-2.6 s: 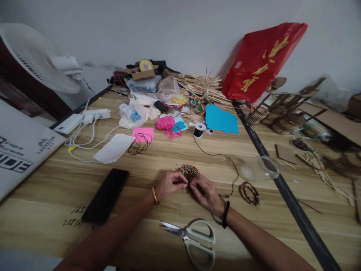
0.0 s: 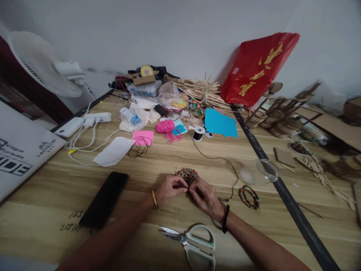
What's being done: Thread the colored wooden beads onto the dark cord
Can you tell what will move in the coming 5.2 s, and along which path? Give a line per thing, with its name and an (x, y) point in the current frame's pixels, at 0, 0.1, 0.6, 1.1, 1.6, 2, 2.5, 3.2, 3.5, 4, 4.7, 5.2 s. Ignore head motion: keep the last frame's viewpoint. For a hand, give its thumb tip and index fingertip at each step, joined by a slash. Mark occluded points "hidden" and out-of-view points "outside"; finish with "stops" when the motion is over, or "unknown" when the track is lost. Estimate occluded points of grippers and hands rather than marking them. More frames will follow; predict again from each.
dark cord with strung beads: (237, 178) (237, 178) (237, 178) (237, 178) (237, 178) (237, 178) (238, 177) (240, 177) (240, 177) (240, 197) (238, 178) (236, 179)
small wooden bead: (187, 188) (187, 188) (187, 188) (187, 188) (187, 188) (187, 189) (187, 189) (187, 191) (188, 192) (187, 188) (188, 195) (188, 200)
left hand: (189, 192)/(187, 189) (189, 191)/(187, 189) (188, 191)/(187, 189) (188, 191)/(187, 188) (187, 192)/(187, 189) (188, 193)/(188, 190) (188, 191)/(189, 190) (189, 191)/(185, 192) (189, 191)/(186, 192) (189, 190)/(184, 190) (189, 196)/(186, 196) (188, 201)/(187, 202)
right hand: (191, 190)/(190, 192) (191, 190)/(190, 193) (191, 191)/(191, 192) (192, 190)/(190, 192) (191, 192)/(189, 193) (189, 194)/(190, 195) (189, 193)/(190, 195) (193, 197)/(197, 194) (196, 188)/(197, 186) (226, 166)/(224, 176) (189, 200)/(191, 200) (192, 205)/(191, 206)

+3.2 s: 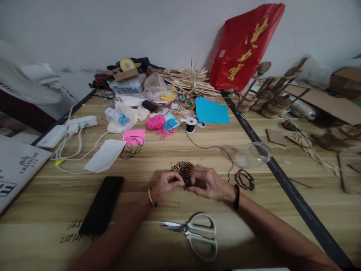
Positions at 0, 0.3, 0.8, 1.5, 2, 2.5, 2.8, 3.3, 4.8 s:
dark cord with strung beads: (233, 164) (233, 164) (233, 184) (232, 164) (230, 166) (231, 166) stops
small wooden bead: (184, 184) (185, 185) (183, 182) (185, 188) (186, 193) (186, 194) (186, 192) (185, 187) hidden
left hand: (185, 184)/(182, 186) (186, 185)/(183, 186) (185, 184)/(181, 184) (186, 189)/(183, 190) (186, 194)/(185, 195) (186, 195)/(186, 195) (186, 193)/(185, 193) (186, 189)/(184, 189) (183, 186)/(185, 187)
right hand: (189, 189)/(193, 186) (192, 181)/(193, 178) (218, 155)/(217, 166) (187, 193)/(189, 193) (190, 197)/(189, 199) (188, 201)/(189, 199) (185, 197)/(189, 196) (186, 191)/(188, 194) (192, 181)/(193, 182)

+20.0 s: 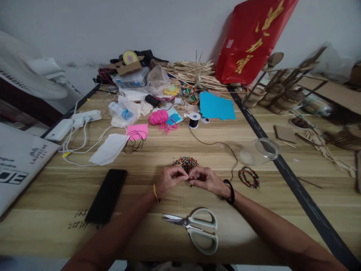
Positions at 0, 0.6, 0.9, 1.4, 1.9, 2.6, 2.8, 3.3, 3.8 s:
left hand: (190, 178)/(187, 179) (190, 182)/(192, 183) (190, 182)/(192, 185) (190, 182)/(192, 183) (190, 182)/(192, 183) (189, 177)/(187, 176) stops
right hand: (189, 183)/(190, 180) (195, 172)/(195, 175) (195, 172)/(196, 175) (195, 173)/(195, 175) (195, 174)/(195, 176) (193, 179)/(195, 181) stops

